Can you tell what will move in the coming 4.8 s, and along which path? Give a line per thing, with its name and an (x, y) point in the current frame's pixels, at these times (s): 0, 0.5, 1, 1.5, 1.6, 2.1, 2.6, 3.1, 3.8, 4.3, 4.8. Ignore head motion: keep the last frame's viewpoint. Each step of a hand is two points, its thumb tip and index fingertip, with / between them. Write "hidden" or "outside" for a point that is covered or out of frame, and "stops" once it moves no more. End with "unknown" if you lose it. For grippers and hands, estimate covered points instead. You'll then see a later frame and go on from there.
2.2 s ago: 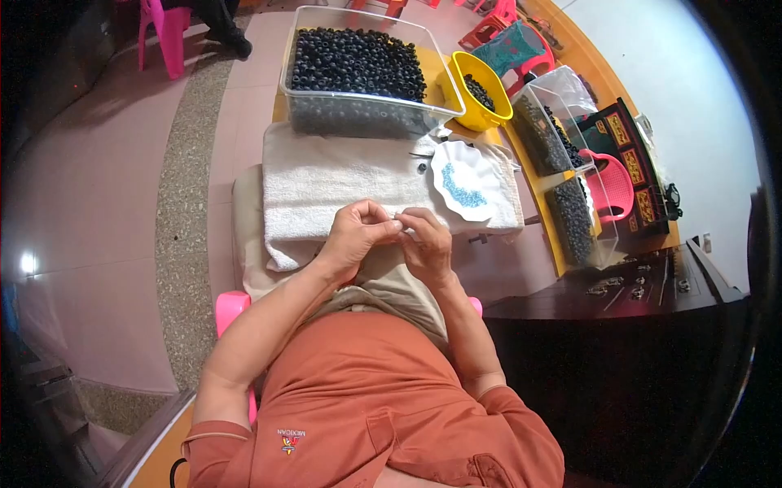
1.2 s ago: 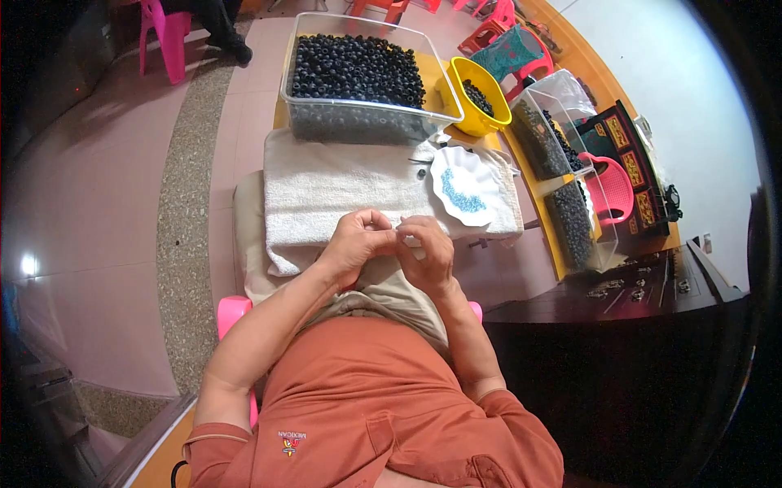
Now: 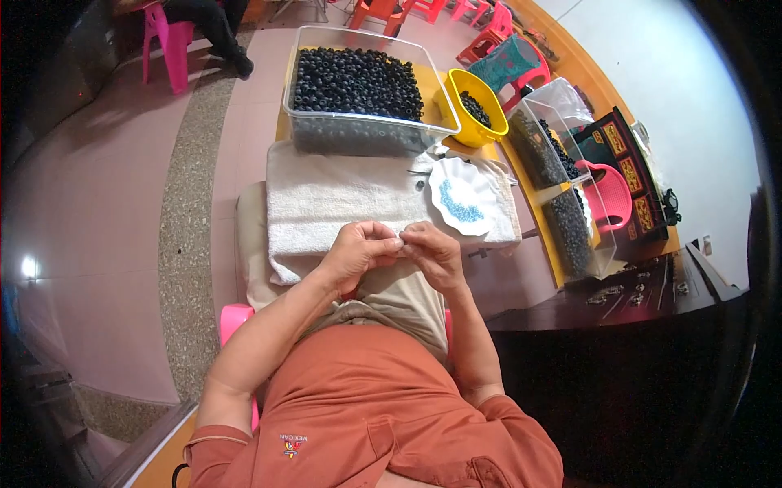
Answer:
small black plastic assembly: (402, 240) (404, 240) (403, 239) (405, 242) (405, 242) (404, 240) (400, 232) (401, 232) (394, 241) (450, 173) (488, 128)
right hand: (406, 251)/(404, 238) (409, 249)/(406, 241) (409, 248)/(406, 240) (411, 250)/(408, 243) (412, 251)/(408, 244) (408, 250)/(405, 241) (398, 245)/(404, 225) (398, 243)/(405, 227) (400, 255)/(401, 234) (443, 229)/(443, 220) (488, 130)/(488, 129)

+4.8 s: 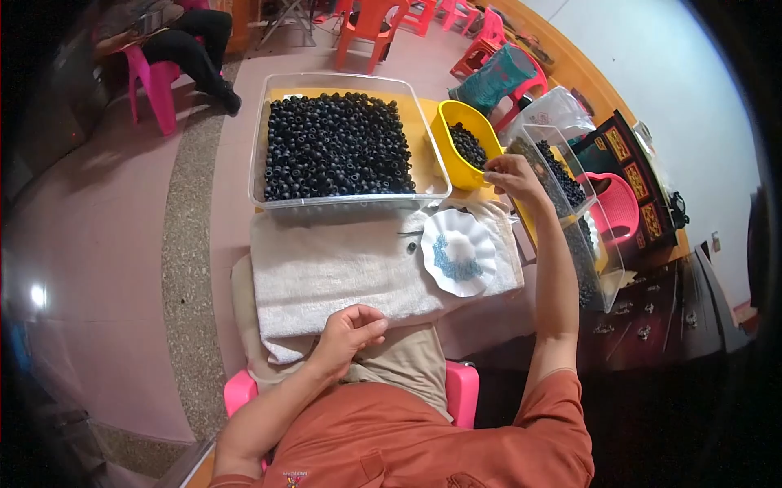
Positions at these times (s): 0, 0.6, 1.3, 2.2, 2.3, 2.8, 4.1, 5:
right hand: (485, 173)/(485, 171) (484, 154)/(483, 149) (468, 232)/(467, 225) (446, 193)/(443, 183) (406, 178)/(399, 164) (360, 189)/(362, 183) (376, 181)/(382, 179) (376, 187)/(379, 184)

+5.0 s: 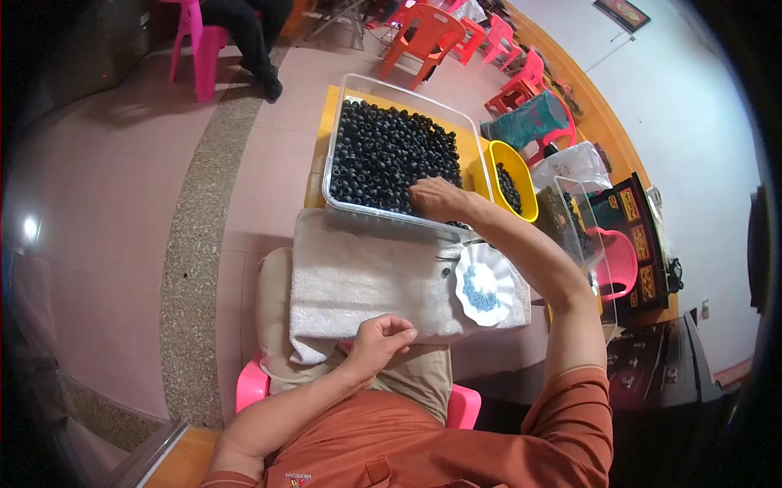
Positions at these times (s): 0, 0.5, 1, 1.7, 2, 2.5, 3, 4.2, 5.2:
small black plastic cap: hidden hidden hidden hidden (450, 205) (389, 311) (373, 314) hidden (423, 325)
left hand: (413, 331)/(413, 329) (412, 328)/(411, 325) (410, 323)/(408, 320) (408, 317)/(405, 314) (398, 300)/(398, 302) (371, 286)/(391, 299) (371, 285)/(387, 291) (391, 301)/(407, 300) (415, 322)/(415, 320)
right hand: (421, 208)/(423, 205) (422, 211)/(422, 206) (435, 196)/(432, 190) (454, 196)/(457, 191) (455, 221)/(452, 210) (398, 319)/(401, 310) (402, 287)/(409, 281) (391, 336)/(396, 324) (417, 332)/(420, 318)

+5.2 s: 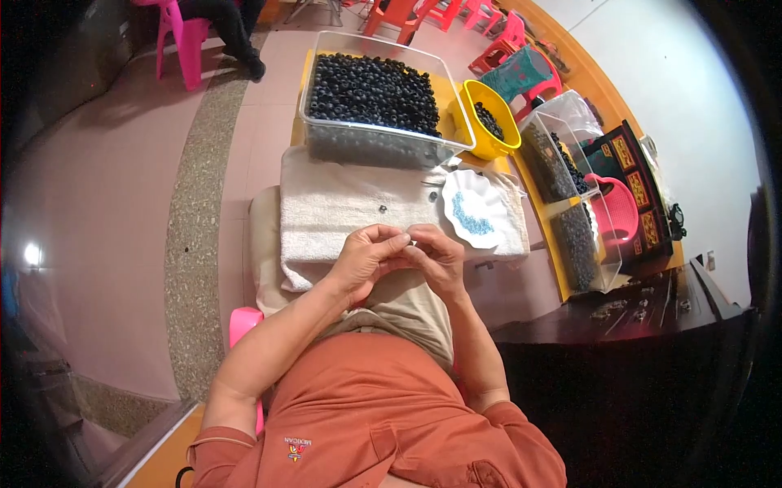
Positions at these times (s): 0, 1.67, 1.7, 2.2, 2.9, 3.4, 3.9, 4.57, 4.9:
small black plastic cap: (412, 242) (379, 216) (379, 216) (377, 217) (389, 224) (392, 233) (395, 236) stops
left hand: (402, 237)/(403, 237) (378, 220)/(377, 217) (377, 219)/(377, 216) (374, 219)/(375, 213) (380, 222)/(379, 219) (387, 229)/(386, 226) (390, 233)/(389, 229) stops
right hand: (407, 252)/(408, 236) (388, 213)/(383, 206) (388, 214)/(383, 206) (395, 215)/(393, 205) (387, 234)/(388, 221) (411, 237)/(413, 231) (475, 205)/(473, 202) (467, 201)/(462, 197) (466, 202)/(461, 197)

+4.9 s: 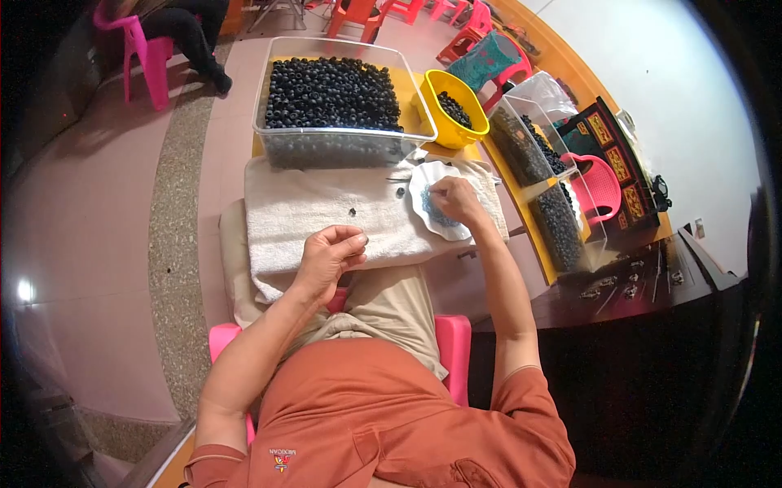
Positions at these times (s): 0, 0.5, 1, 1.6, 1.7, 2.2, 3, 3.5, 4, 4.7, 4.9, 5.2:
small black plastic cap: (365, 239) (368, 242) (370, 242) (370, 241) (370, 241) (369, 241) (369, 242) (370, 243) (379, 249) (382, 259) (378, 248) (361, 229)
tiny light blue insert: hidden hidden hidden hidden hidden hidden hidden (441, 184) (394, 250) (383, 258) hidden hidden
left hand: (361, 238)/(361, 236) (364, 239)/(368, 234) (367, 240)/(369, 242) (367, 241)/(367, 241) (368, 242)/(367, 242) (367, 241)/(366, 242) (368, 243)/(367, 243) (368, 243)/(368, 243) (375, 248)/(378, 246) (380, 260)/(376, 254) (373, 247)/(368, 245) (356, 229)/(353, 228)
right hand: (438, 195)/(433, 190) (440, 194)/(435, 194) (441, 196)/(435, 193) (444, 194)/(440, 189) (443, 190)/(439, 183) (440, 192)/(435, 183) (443, 191)/(437, 184) (443, 188)/(443, 182) (399, 239)/(399, 238) (388, 266)/(389, 261) (385, 255)/(379, 248) (376, 224)/(370, 217)

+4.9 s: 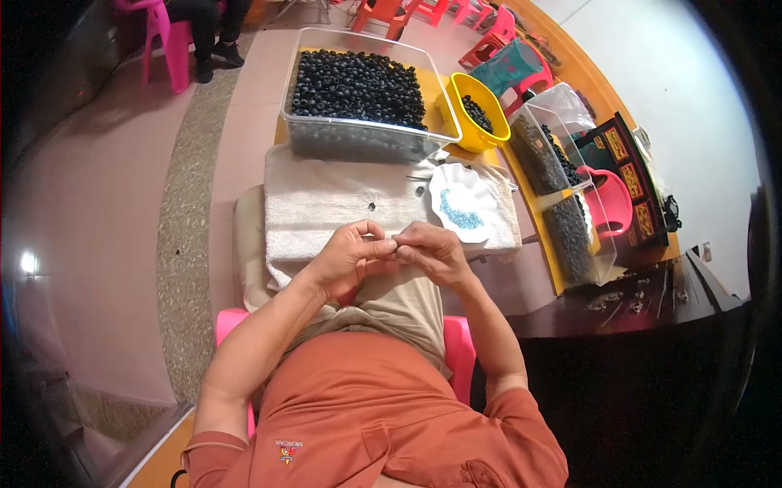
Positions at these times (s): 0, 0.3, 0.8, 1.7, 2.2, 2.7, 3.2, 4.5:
small black plastic cap: (395, 244) (379, 224) (372, 214) (371, 221) (371, 216) (375, 222) (380, 228) (381, 230)
small black plastic cap: (371, 206) (371, 206) hidden hidden (376, 211) (383, 208) (385, 223) (385, 230)
left hand: (389, 242)/(384, 240) (373, 223)/(370, 223) (365, 213)/(360, 212) (366, 215)/(359, 214) (367, 215)/(360, 216) (372, 218)/(366, 218) (379, 228)/(372, 225) (377, 229)/(368, 226)
right hand: (401, 252)/(395, 244) (393, 221)/(387, 213) (377, 209)/(374, 206) (383, 217)/(387, 216) (380, 217)/(380, 214) (388, 209)/(383, 204) (388, 226)/(384, 220) (379, 243)/(381, 224)

